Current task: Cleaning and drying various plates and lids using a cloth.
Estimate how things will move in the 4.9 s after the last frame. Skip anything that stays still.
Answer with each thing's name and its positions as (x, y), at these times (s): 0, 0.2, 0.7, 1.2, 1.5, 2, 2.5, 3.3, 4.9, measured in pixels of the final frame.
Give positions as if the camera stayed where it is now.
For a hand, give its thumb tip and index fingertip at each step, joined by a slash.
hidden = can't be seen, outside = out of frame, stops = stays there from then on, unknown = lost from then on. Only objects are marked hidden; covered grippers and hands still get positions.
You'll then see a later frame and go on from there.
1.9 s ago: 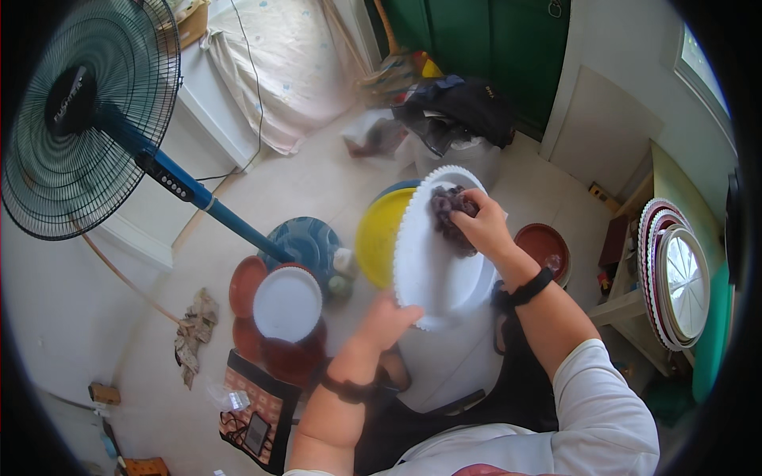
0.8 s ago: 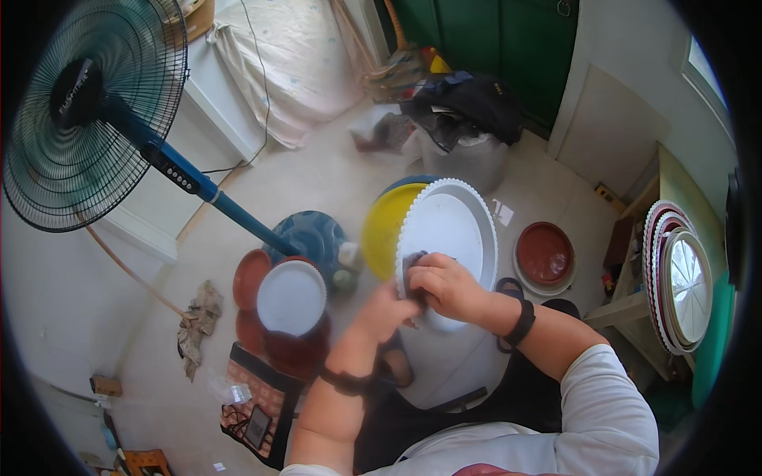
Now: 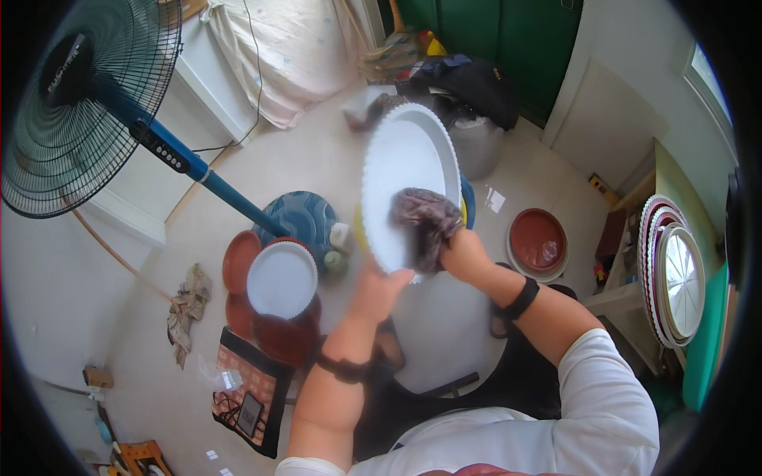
large white scalloped tray: (411, 188) (401, 190) (443, 211) (433, 196) (415, 193) (444, 219) (466, 238) (460, 229) (390, 189)
dark brown cloth: (424, 225) (399, 242) (473, 204) (416, 263) (436, 219) (432, 210) (430, 181) (478, 234) (465, 244)
left hand: (408, 277)/(405, 253) (401, 270)/(399, 244) (419, 288)/(422, 262) (416, 289)/(420, 259) (399, 279)/(405, 253) (414, 293)/(421, 280) (424, 305)/(433, 294) (429, 296)/(433, 280) (379, 272)/(377, 245)
right hand: (439, 236)/(437, 228) (429, 270)/(430, 263) (489, 170)/(490, 151) (427, 277)/(404, 248) (452, 235)/(433, 214) (447, 230)/(428, 208) (439, 214)/(424, 192) (472, 189)/(470, 164) (489, 216)/(484, 207)

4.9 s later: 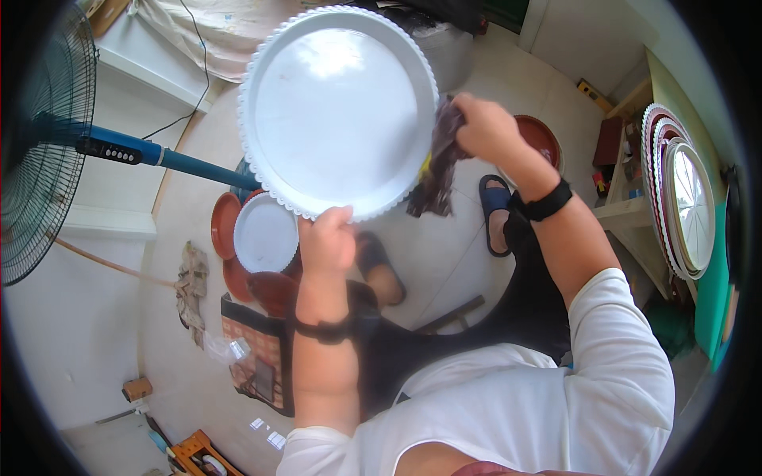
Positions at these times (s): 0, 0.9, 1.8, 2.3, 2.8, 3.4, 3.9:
large white scalloped tray: (338, 115) (396, 131) (358, 132) (366, 116) (314, 101) (362, 103) (325, 135)
dark brown cloth: (439, 161) (399, 124) (399, 192) (392, 187) (503, 78) (454, 93) (398, 189)
left hand: (344, 209)/(337, 180) (383, 211)/(388, 194) (362, 211)/(360, 176) (368, 189)/(368, 167) (323, 197)/(319, 165) (338, 170)/(325, 148) (288, 181)/(324, 152)
right hand: (462, 126)/(455, 116) (423, 143)/(433, 92) (429, 198)/(425, 190) (410, 182)/(391, 172) (528, 62)/(499, 51) (444, 122)/(446, 96) (432, 196)/(420, 186)

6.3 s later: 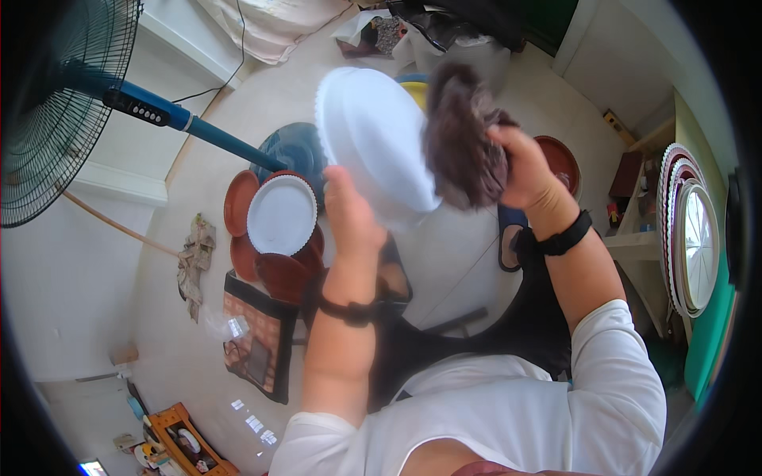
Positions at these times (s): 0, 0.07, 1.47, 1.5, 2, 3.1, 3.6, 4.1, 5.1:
large white scalloped tray: (379, 145) (395, 145) (413, 140) (419, 137) (454, 152) (256, 194) (236, 467) (392, 458) hidden
dark brown cloth: (464, 137) (476, 105) (380, 188) (382, 181) (405, 157) (449, 160) (465, 178) (494, 149) (505, 191)
left hand: (323, 167)/(360, 149) (335, 164)/(376, 147) (335, 169)/(376, 151) (334, 170)/(382, 154) (394, 174)/(394, 154) (314, 231)/(294, 210) (254, 458)/(254, 459) (412, 455)/(415, 456) (343, 401)/(337, 399)
right hand: (489, 128)/(443, 120) (482, 112)/(460, 101) (417, 219)/(413, 189) (410, 231)/(401, 201) (429, 199)/(429, 169) (462, 136)/(430, 138) (469, 156)/(450, 165) (494, 135)/(475, 139) (537, 175)/(501, 172)

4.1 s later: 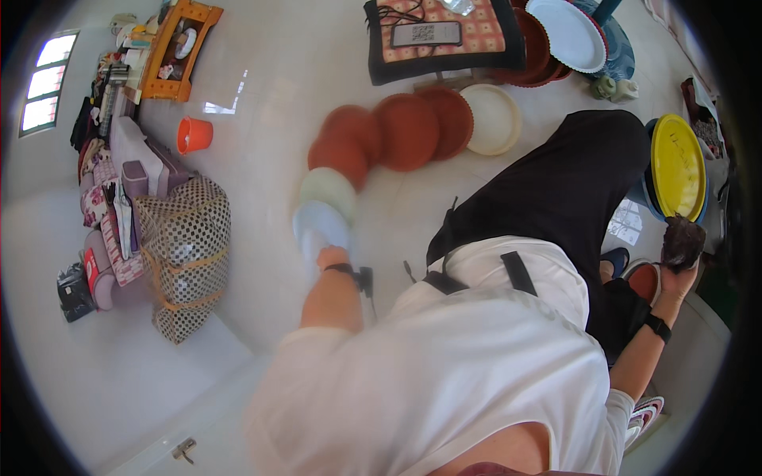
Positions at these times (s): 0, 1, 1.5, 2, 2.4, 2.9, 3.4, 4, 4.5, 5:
dark brown cloth: (682, 243) (687, 263) (637, 396) (552, 455) outside outside (647, 410) (686, 230) (688, 241) (685, 239)
cream tray with radial ribs: (616, 438) (616, 438) (616, 438) (616, 438) (610, 446) (635, 461) (706, 344) (712, 172) (709, 199) (709, 198)
left hand: (335, 250)/(333, 253) (375, 146)/(371, 139) (687, 109)/(690, 100) (666, 196)/(669, 195) (662, 191)/(664, 188) (663, 199)/(663, 196) (663, 210)/(662, 205) (691, 134)/(686, 128) (701, 140)/(698, 134) (700, 138)/(696, 131)
right hand: (692, 244)/(686, 226) (696, 286)/(697, 259) (641, 412)/(651, 403) (576, 455)/(569, 457) (578, 448)/(576, 448) (600, 473)/(596, 475) (671, 399)/(671, 401) (696, 217)/(698, 219) (704, 229)/(700, 225) (702, 226)/(699, 223)

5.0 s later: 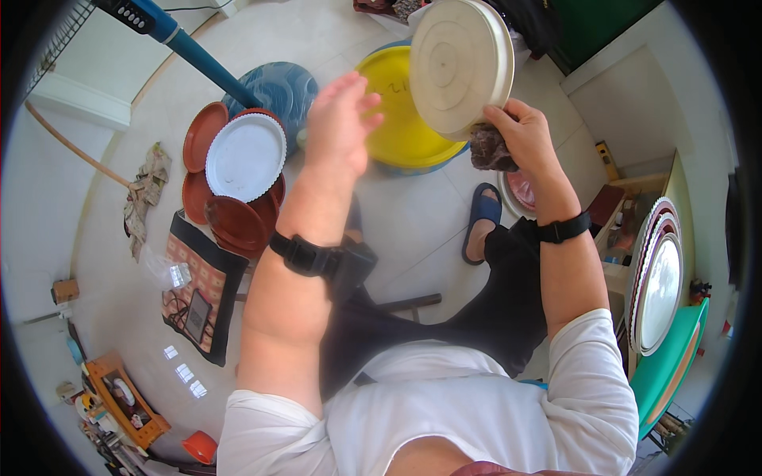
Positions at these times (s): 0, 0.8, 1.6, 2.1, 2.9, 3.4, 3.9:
dark brown cloth: (491, 148) (489, 151) (447, 193) (464, 95) (405, 108) (499, 92) (474, 88)
cream tray with radial ribs: (461, 68) (461, 71) (377, 102) (417, 89) (437, 89) (449, 106) (458, 125)
left hand: (362, 82)/(358, 75) (364, 83)/(359, 76) (358, 100)/(349, 85) (359, 98)/(365, 74) (379, 114)/(382, 84) (385, 115)/(390, 85) (416, 142)/(404, 94)
right hand: (487, 108)/(484, 107) (484, 109)/(482, 108) (427, 162)/(429, 150) (462, 113)/(493, 77) (416, 152)/(405, 102) (506, 84)/(522, 86) (474, 95)/(496, 53)

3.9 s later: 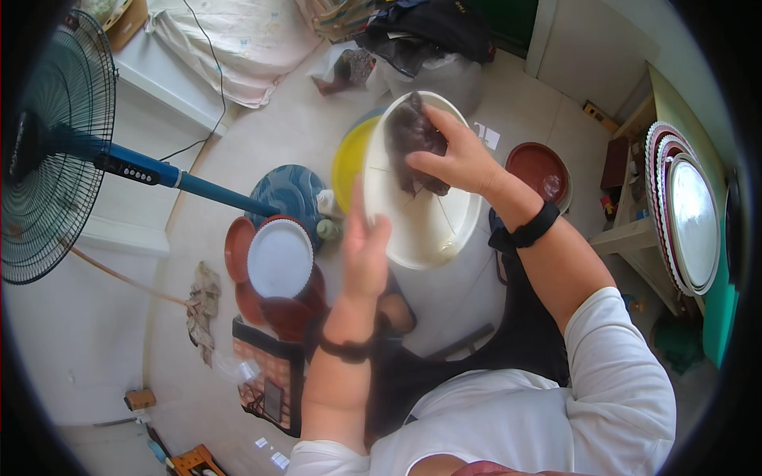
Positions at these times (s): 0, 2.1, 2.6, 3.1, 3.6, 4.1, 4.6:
dark brown cloth: (416, 145) (426, 174) (358, 225) (389, 200) (367, 205) (416, 162) (401, 201)
cream tray with radial ribs: (421, 181) (363, 169) (369, 173) (358, 174) (363, 179) (366, 172) (424, 177)
left hand: (384, 216)/(364, 179) (284, 217)/(307, 192) (288, 221)/(314, 196) (281, 222)/(300, 198) (285, 222)/(307, 202) (292, 223)/(312, 199) (360, 202)/(365, 177)
right hand: (417, 153)/(420, 103) (457, 161)/(438, 148) (388, 241)/(372, 197) (419, 196)/(406, 175) (386, 236)/(376, 189) (441, 160)/(431, 140) (416, 210)/(392, 170)

